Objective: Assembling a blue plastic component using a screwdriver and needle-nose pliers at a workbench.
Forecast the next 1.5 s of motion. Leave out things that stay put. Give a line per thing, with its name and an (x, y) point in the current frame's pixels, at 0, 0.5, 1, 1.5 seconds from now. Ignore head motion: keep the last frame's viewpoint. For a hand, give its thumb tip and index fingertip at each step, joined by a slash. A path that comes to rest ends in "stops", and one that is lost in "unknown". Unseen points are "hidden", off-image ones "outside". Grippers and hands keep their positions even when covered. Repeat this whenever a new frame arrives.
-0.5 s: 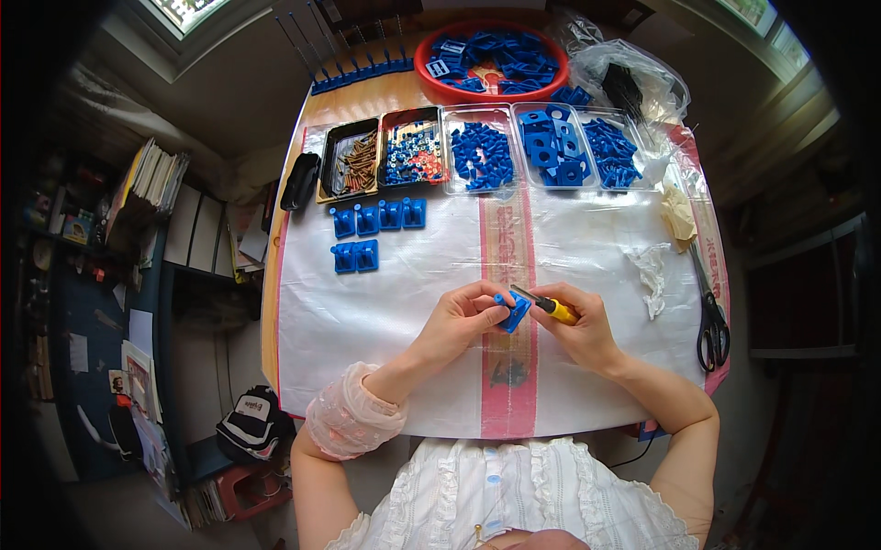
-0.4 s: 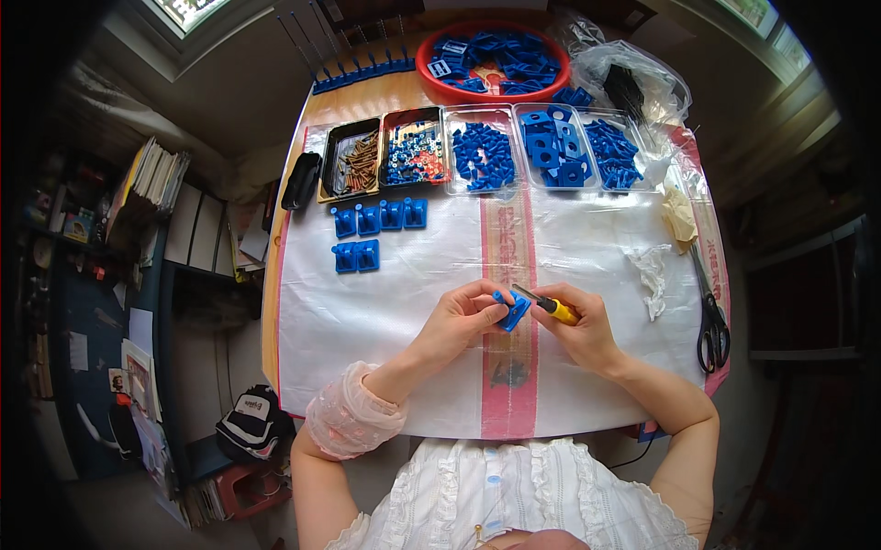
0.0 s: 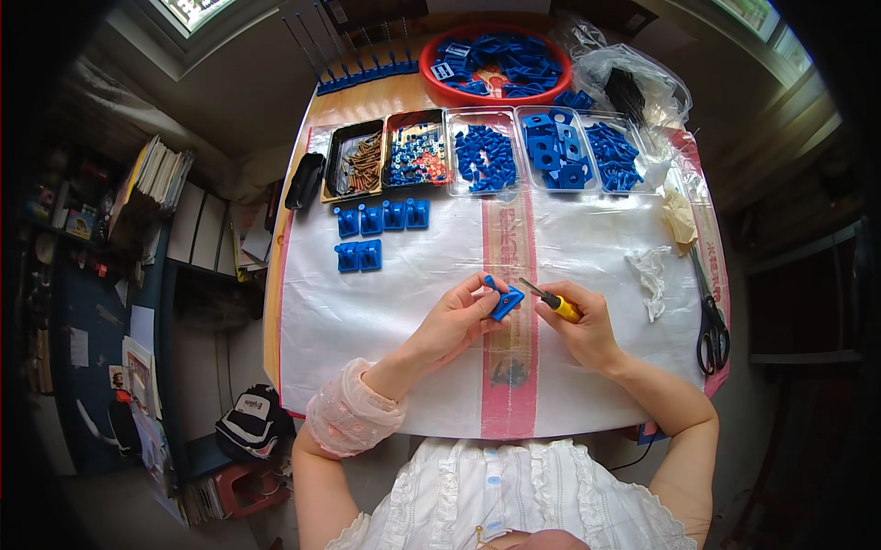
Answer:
blue plastic component: (505, 301) (499, 299) (394, 254) (393, 252)
left hand: (496, 292)/(507, 287) (495, 294)/(499, 289) (391, 256)/(388, 247) (390, 250)/(384, 241)

